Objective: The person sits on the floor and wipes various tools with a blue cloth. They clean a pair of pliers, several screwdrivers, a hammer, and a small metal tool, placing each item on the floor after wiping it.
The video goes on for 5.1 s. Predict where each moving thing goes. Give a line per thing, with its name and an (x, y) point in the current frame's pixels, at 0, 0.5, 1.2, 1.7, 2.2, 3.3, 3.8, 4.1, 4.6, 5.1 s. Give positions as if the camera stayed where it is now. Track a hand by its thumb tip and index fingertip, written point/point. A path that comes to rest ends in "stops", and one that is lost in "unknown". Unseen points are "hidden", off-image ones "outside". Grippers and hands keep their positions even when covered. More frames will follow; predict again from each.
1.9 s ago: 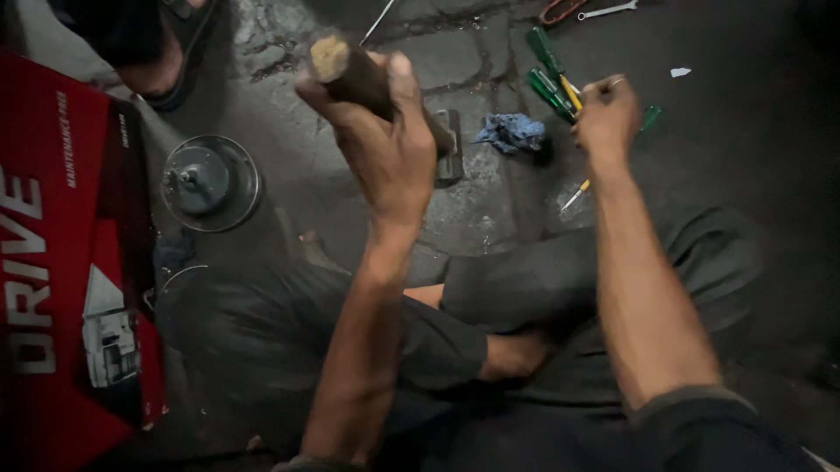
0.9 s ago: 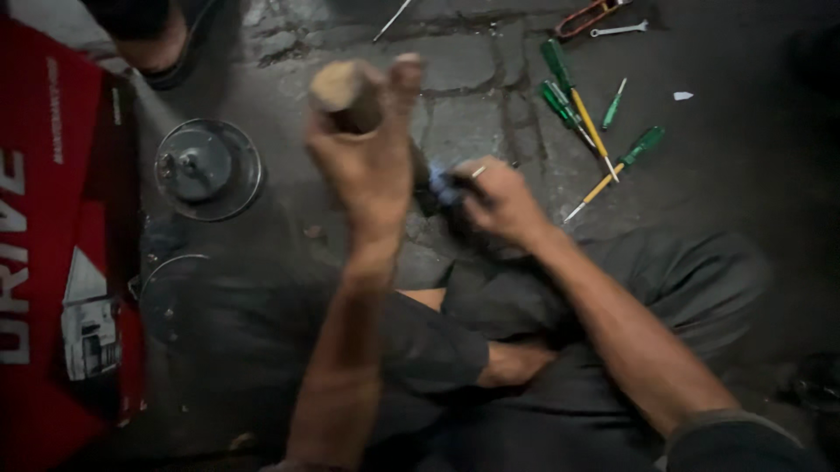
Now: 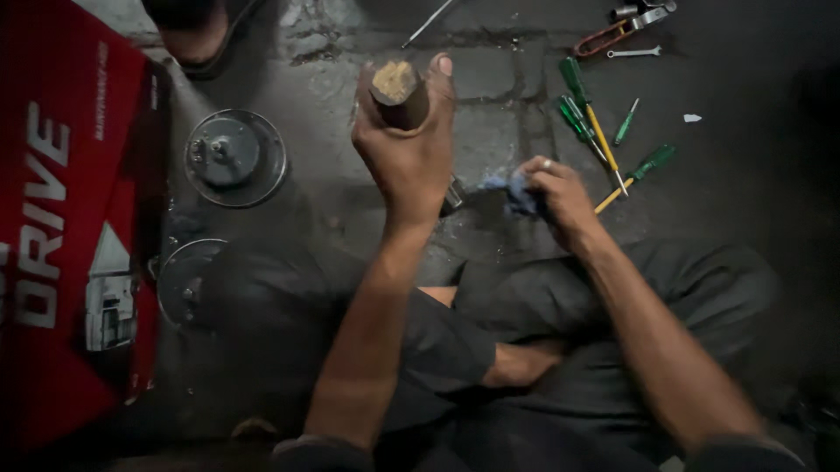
wooden-handled hammer: (417, 131) (424, 144) (424, 151) (431, 163) (425, 174) (778, 27) (733, 6) (742, 16) stops
blue cloth: (518, 191) (501, 213) (487, 208) (475, 172) (484, 185) hidden hidden hidden hidden hidden
left hand: (444, 63)/(424, 84) (421, 75)/(419, 103) (418, 78)/(415, 107) (431, 136)/(406, 141) (463, 180)/(442, 174) (463, 136)/(463, 115) (477, 167)/(482, 143) (462, 173)/(482, 144) (477, 168)/(488, 142) (456, 185)/(475, 156)
right hand: (534, 182)/(522, 182) (503, 208)/(484, 197) (489, 208)/(483, 187) (465, 172)/(469, 148) (441, 210)/(432, 167) (747, 82)/(767, 71) (715, 47)/(714, 19) (649, 68)/(637, 15) (638, 89)/(644, 57) outside

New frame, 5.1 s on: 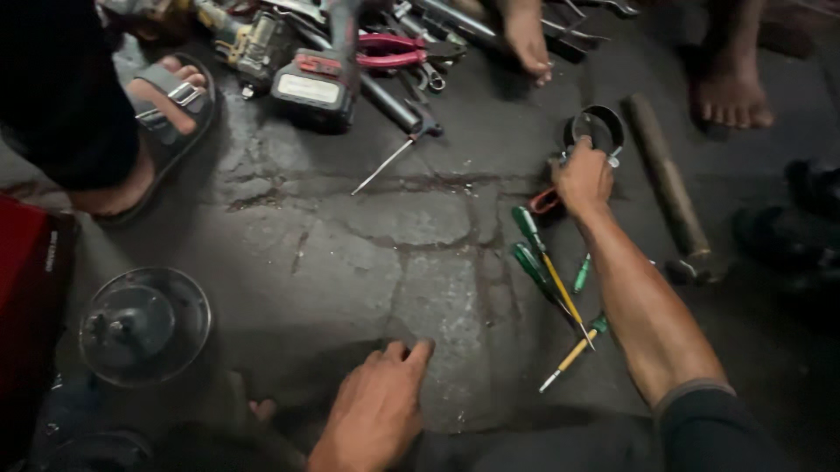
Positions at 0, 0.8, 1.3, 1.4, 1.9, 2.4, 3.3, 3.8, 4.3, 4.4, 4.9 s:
blue cloth: hidden (464, 128) (441, 133) (454, 133) (465, 375) outside (451, 436) (424, 428) (630, 363) (581, 377) (407, 418)
T-handle hex key with black and red grip: (403, 148) (403, 148) (424, 157) (442, 160) (422, 375) (438, 409) outside (415, 425) (375, 290) (415, 296) (460, 403)
left hand: (405, 392)/(425, 351) (410, 386)/(425, 354) (430, 359)/(426, 346) (410, 373)/(414, 357) (418, 339)/(396, 329) (425, 359)/(404, 332) (446, 420)/(428, 386) (413, 385)/(398, 359) (351, 275)/(316, 256) (379, 279)/(371, 273) (402, 353)/(415, 357)
right hand: (557, 160)/(579, 147) (466, 89)/(468, 72) (426, 134)/(449, 137) (439, 142)/(464, 145) (438, 386)/(437, 366) outside (473, 373)/(428, 385) (410, 454)/(418, 436) (598, 367)/(635, 330) (549, 387)/(616, 329) outside/(501, 432)

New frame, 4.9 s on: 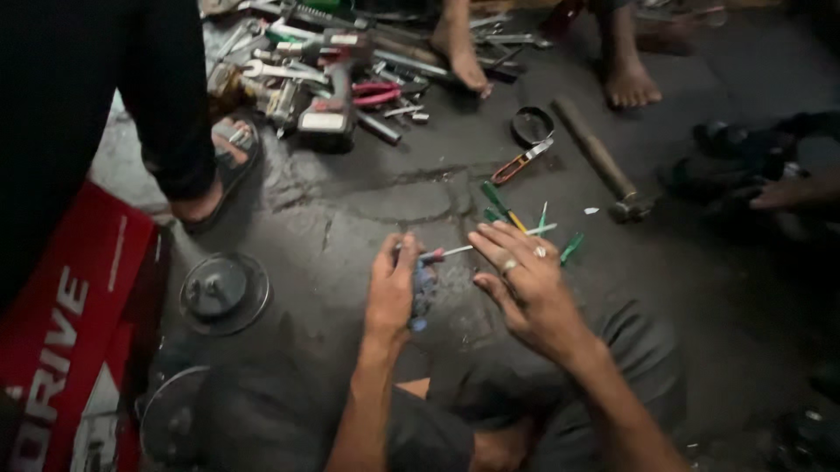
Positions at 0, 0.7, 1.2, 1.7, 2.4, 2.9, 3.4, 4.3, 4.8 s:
blue cloth: (421, 291) (425, 244) (442, 269) (459, 287) (457, 301) (349, 359) (211, 327) (409, 250) (373, 278)
T-handle hex key with black and red grip: (448, 253) (483, 266) (498, 231) (501, 244) (598, 181) (719, 144) (634, 182) (461, 260) (461, 283)
loose blue thread: hidden hidden hidden hidden (510, 250) (510, 251) (503, 259) (492, 272) (492, 272)
left hand: (411, 241)/(422, 251) (441, 240)/(444, 241) (430, 244)/(454, 250) (475, 280)/(481, 257) (465, 284)/(463, 305) (343, 340)/(350, 351) (189, 291)/(185, 262) (415, 254)/(412, 231) (373, 262)/(383, 243)
right hand: (472, 287)/(467, 245) (490, 278)/(480, 269) (509, 246)/(509, 238) (475, 271)/(469, 255) (581, 180)/(577, 182) (701, 148)/(698, 146) (556, 211)/(551, 210) (464, 271)/(456, 301) (465, 291)/(467, 320)

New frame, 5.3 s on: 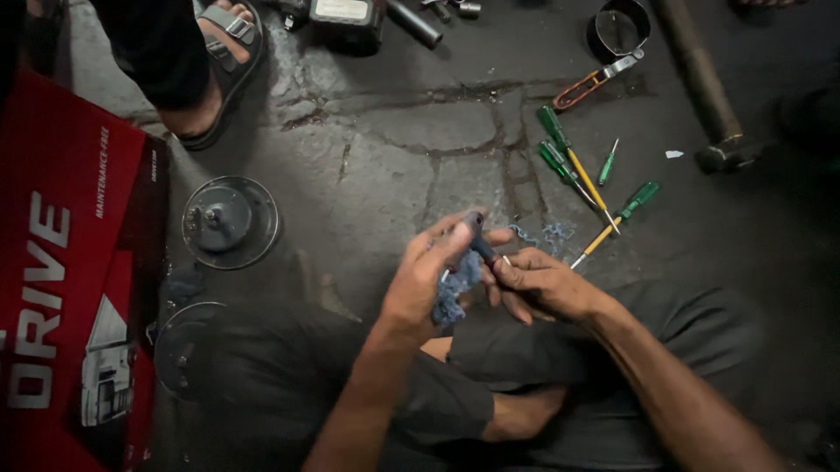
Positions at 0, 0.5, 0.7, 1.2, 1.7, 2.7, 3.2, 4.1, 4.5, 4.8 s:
blue cloth: (458, 285) (466, 285) (410, 261) (423, 266) (440, 273) (448, 291) (448, 295) (440, 291) (439, 263) (439, 287)
T-handle hex key with black and red grip: (488, 257) (493, 255) (511, 230) (458, 239) (446, 239) (461, 259) (464, 261) (430, 245) (416, 239) (413, 237)
small green screwdriver: (609, 163) (609, 163) (609, 163) (609, 163) (589, 178) (527, 229) (527, 232) (531, 268) (501, 304) (478, 331)
left hand: (456, 226)/(484, 213) (458, 228)/(469, 218) (398, 210)/(415, 207) (480, 236)/(482, 226) (467, 232)/(474, 223) (478, 243)/(488, 239) (482, 248)/(491, 246) (441, 221)/(458, 232) (406, 212)/(433, 228) (387, 206)/(419, 222)
right hand: (499, 263)/(493, 302) (510, 257)/(488, 300) (517, 239)/(494, 276) (554, 218)/(553, 205) (592, 132)/(602, 128) (545, 239)/(500, 223) (547, 250)/(506, 220) (522, 268)/(504, 263) (458, 312)/(450, 288) (470, 340)/(461, 324)

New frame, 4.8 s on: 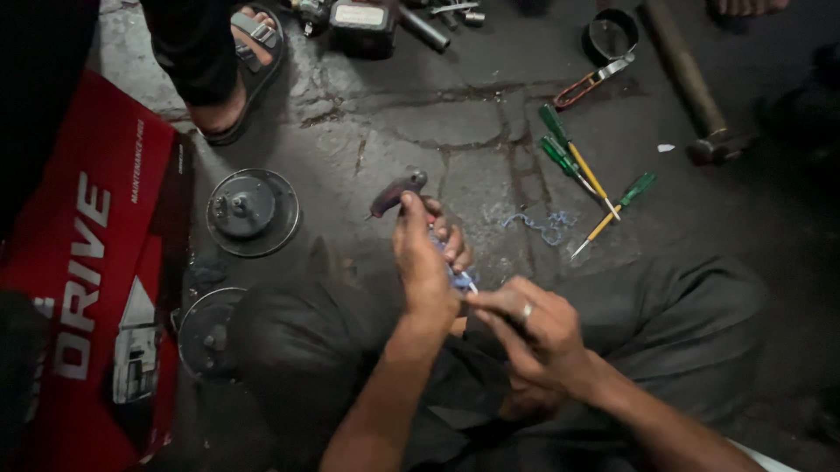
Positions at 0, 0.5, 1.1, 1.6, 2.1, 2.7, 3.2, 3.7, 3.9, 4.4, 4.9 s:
blue cloth: (454, 269) (472, 269) (474, 266) (483, 275) (480, 276) (473, 280) (482, 284) (483, 284) (485, 285) (478, 258) (482, 256)
T-handle hex key with black and red grip: (428, 223) (459, 225) (491, 226) (498, 233) (503, 232) (488, 234) (501, 238) (502, 239) (502, 235) (500, 232) (509, 230)
small green screwdriver: (493, 307) (555, 258) (591, 239) (553, 225) (544, 224) (557, 240) (555, 235) (555, 234) (554, 233) (546, 240) (555, 234)
left hand: (404, 194)/(433, 209) (472, 209)/(485, 206) (501, 220)/(515, 217) (491, 219)/(526, 218) (507, 226)/(527, 222) (492, 225)/(515, 234) (505, 234)/(528, 244) (506, 233)/(527, 244) (507, 233)/(525, 242) (506, 227)/(519, 236) (512, 231)/(523, 236)
right hand: (486, 316)/(478, 298) (558, 265)/(549, 250) (576, 238)/(580, 219) (548, 245)/(545, 218) (558, 237)/(538, 218) (562, 248)/(568, 228) (553, 242)/(556, 224) (556, 245)/(560, 223) (550, 247)/(555, 223) (544, 253)/(544, 230) (549, 242)/(551, 218)

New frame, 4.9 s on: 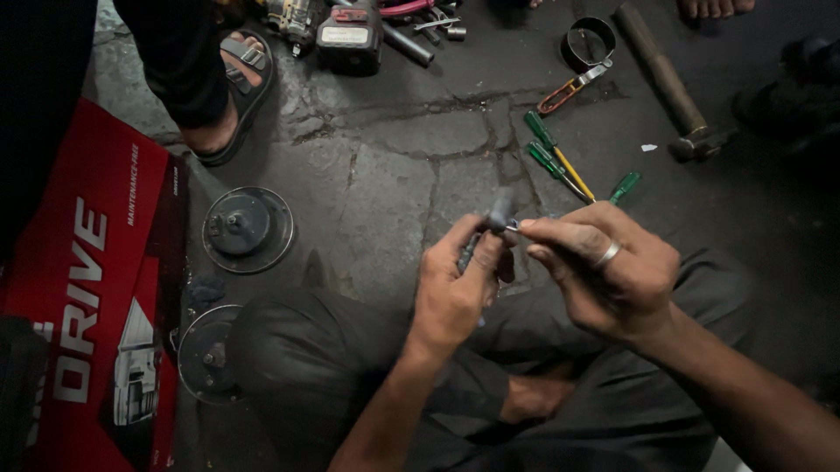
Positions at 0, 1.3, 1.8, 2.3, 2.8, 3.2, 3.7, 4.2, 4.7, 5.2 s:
blue cloth: (469, 260) (484, 268) (467, 266) (460, 268) (466, 267) (476, 271) (478, 284) (479, 289) (480, 304) (474, 297)
T-handle hex key with black and red grip: (493, 233) (518, 247) (450, 228) (428, 216) (469, 233) (488, 222) (488, 226) (480, 227) (466, 219) (450, 211)
small green screwdriver: (538, 235) (586, 255) (548, 257) (510, 270) (550, 225) (565, 198) (574, 192) (558, 194) (612, 146) (670, 95)
left hand: (496, 234)/(508, 239) (517, 248)/(521, 262) (445, 216)/(463, 220) (440, 206)/(449, 217) (477, 235)/(476, 216) (489, 227)/(500, 214) (481, 225)/(497, 246) (471, 221)/(488, 243) (450, 218)/(470, 237) (438, 210)/(459, 227)
right hand: (530, 243)/(529, 220) (562, 256)/(549, 247) (526, 278)/(518, 271) (505, 296)/(510, 290) (533, 235)/(533, 233) (571, 209)/(566, 205) (581, 199)/(574, 195) (567, 202)/(561, 198) (571, 174)/(580, 147) (500, 292)/(491, 279)

